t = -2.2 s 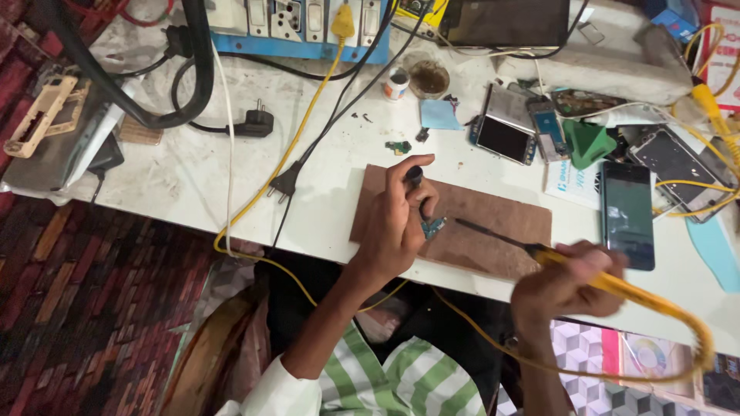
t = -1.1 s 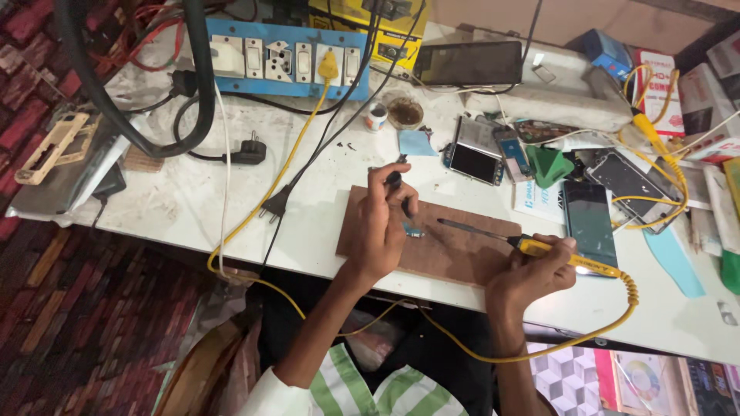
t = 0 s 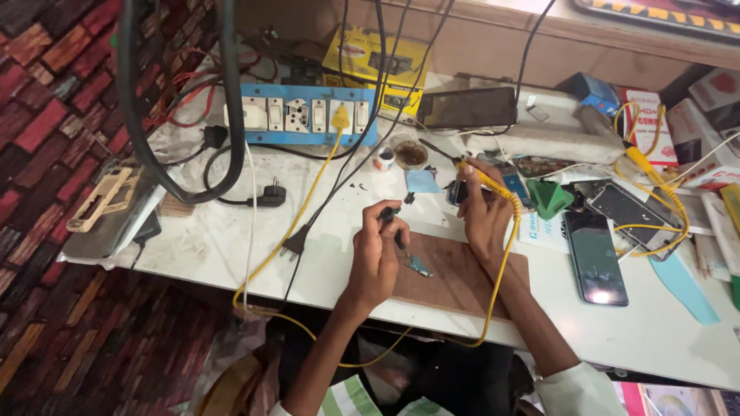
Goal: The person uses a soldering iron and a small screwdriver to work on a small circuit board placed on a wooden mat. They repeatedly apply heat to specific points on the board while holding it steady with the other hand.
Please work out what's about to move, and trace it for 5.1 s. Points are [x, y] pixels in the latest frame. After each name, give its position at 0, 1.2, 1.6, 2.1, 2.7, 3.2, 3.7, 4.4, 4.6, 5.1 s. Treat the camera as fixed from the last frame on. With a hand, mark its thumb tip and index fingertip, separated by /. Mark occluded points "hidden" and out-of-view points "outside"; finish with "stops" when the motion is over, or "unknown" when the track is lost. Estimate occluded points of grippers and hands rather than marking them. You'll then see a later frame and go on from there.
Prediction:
yellow soldering iron: [468, 169] [458, 176] [457, 173] [455, 174] [454, 175] [460, 176] [459, 175] [479, 170] [478, 170] [470, 174]
small black and yellow screwdriver: [397, 236] [418, 252] stops
left hand: [390, 223]/[396, 205] [375, 285]/[397, 271] [442, 405]/[449, 390] [430, 371]/[425, 360] [434, 371]/[437, 372] [429, 372]/[434, 361] [402, 362]/[391, 328] [410, 320]/[433, 298] [398, 279]/[412, 262] [395, 287]/[417, 277]
right hand: [470, 173]/[469, 162] [452, 177]/[450, 168] [456, 172]/[452, 163] [451, 175]/[447, 168] [450, 173]/[444, 170] [455, 173]/[447, 176] [458, 172]/[453, 168] [480, 168]/[475, 163] [477, 170]/[475, 160] [468, 174]/[465, 166]

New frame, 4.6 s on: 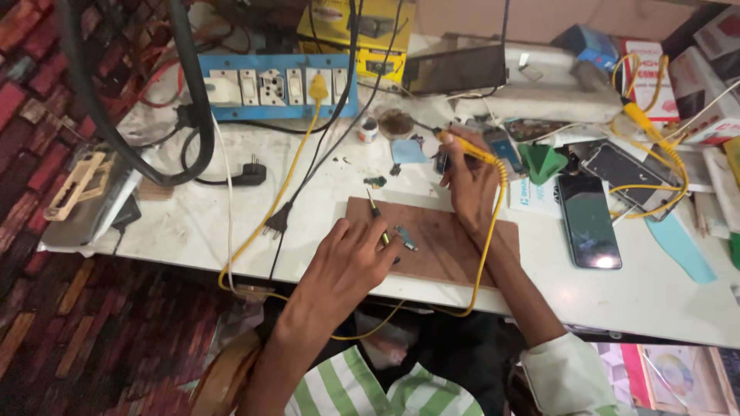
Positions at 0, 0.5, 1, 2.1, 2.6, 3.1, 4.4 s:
yellow soldering iron: [453, 140] [446, 145] [459, 140] [451, 143] [449, 146] [448, 145] [517, 192]
small black and yellow screwdriver: [379, 223] [382, 226] [393, 228] [385, 229] [390, 237] [392, 232] [375, 190]
left hand: [372, 257]/[386, 239] [371, 266]/[393, 254] [392, 263]/[388, 221] [357, 248]/[383, 229] [378, 259]/[395, 245] [380, 262]/[399, 250] [370, 180]/[376, 163]
right hand: [451, 140]/[451, 130] [442, 145]/[440, 137] [457, 139]/[451, 134] [449, 136]/[445, 136] [447, 137]/[443, 137] [444, 139]/[441, 140] [529, 202]/[526, 185]

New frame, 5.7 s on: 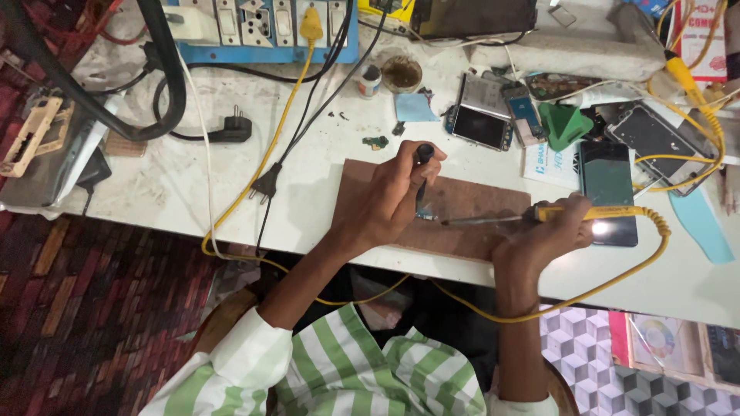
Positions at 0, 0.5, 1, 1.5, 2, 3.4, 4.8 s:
yellow soldering iron: [552, 214] [548, 208] [546, 209] [545, 212] [534, 204] [518, 218] [456, 109]
left hand: [421, 172]/[437, 156] [423, 176]/[438, 157] [425, 175]/[435, 154] [426, 175]/[433, 160] [425, 182]/[436, 159] [430, 172]/[429, 117] [427, 182]/[446, 135]
right hand: [578, 195]/[565, 209] [579, 190]/[557, 206] [575, 192]/[557, 212] [581, 194]/[552, 219] [566, 174]/[542, 208] [536, 193]/[520, 227] [454, 113]/[454, 97]

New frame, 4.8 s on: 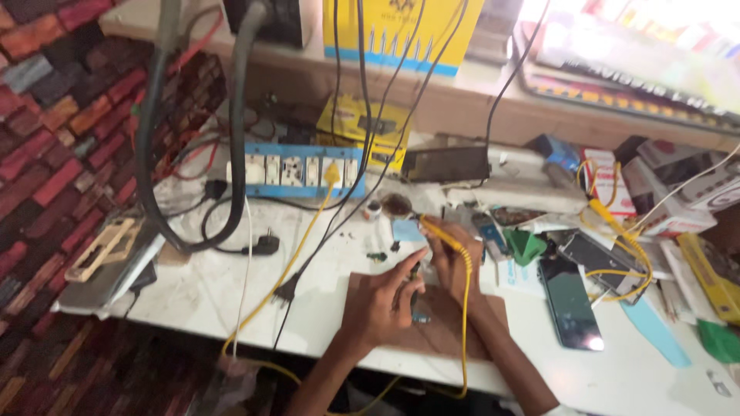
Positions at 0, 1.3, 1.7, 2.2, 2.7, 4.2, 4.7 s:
yellow soldering iron: [430, 228] [550, 318] [528, 310] [517, 302] [515, 301] [512, 309] [489, 304]
small black and yellow screwdriver: [415, 289] [413, 281] [413, 281] [418, 272] [417, 274] [411, 280] [413, 279]
right hand: [429, 230]/[428, 219] [584, 312]/[566, 322] [552, 299]/[539, 309] [539, 289]/[528, 305] [535, 288]/[521, 300] [535, 292]/[523, 315] [499, 281]/[497, 305]

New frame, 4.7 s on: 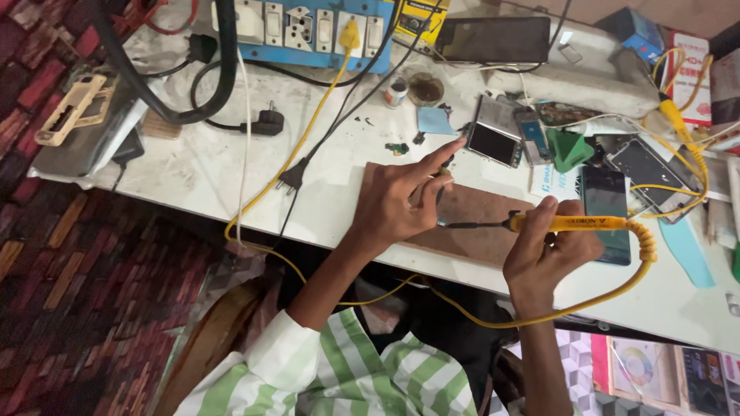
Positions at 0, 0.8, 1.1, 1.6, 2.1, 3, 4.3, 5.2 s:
yellow soldering iron: [528, 223] [584, 216] [540, 142] [474, 118] [467, 121] [553, 233] [548, 235] [528, 225]
right hand: [549, 197]/[538, 225] [625, 219]/[592, 215] [553, 142]/[556, 138] [467, 119]/[475, 106] [458, 126]/[466, 112] [587, 224]/[569, 235] [585, 224]/[565, 245] [563, 207]/[545, 224]

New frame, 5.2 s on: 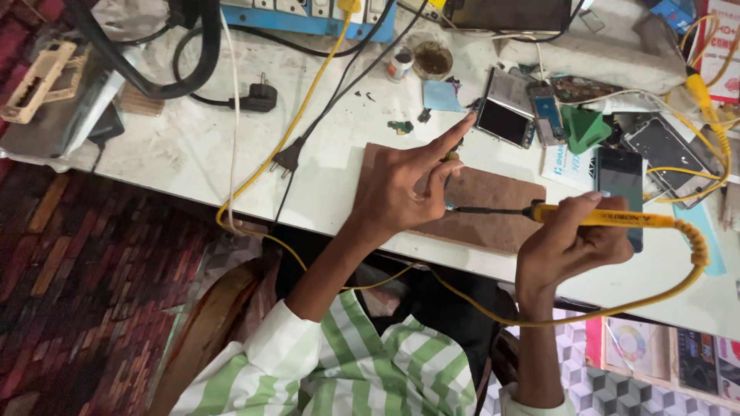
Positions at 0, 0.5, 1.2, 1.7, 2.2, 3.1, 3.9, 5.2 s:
yellow soldering iron: [550, 214] [550, 210] [574, 215] [569, 212] [565, 209] [556, 231] [510, 97] [499, 90]
small black and yellow screwdriver: [450, 168] [448, 166] [454, 173] [459, 171] [455, 174] [460, 182] [446, 189] [449, 179]
left hand: [445, 162]/[471, 109] [445, 166]/[467, 113] [454, 158]/[474, 108] [454, 162]/[478, 109] [453, 160]/[477, 110] [454, 174]/[482, 124] [442, 180]/[461, 126] [446, 170]/[463, 117]
right hand: [593, 196]/[569, 213] [600, 188]/[573, 212] [614, 205]/[586, 222] [606, 200]/[582, 214] [602, 198]/[578, 215] [591, 216]/[567, 233] [514, 104]/[513, 89] [491, 93]/[491, 79]

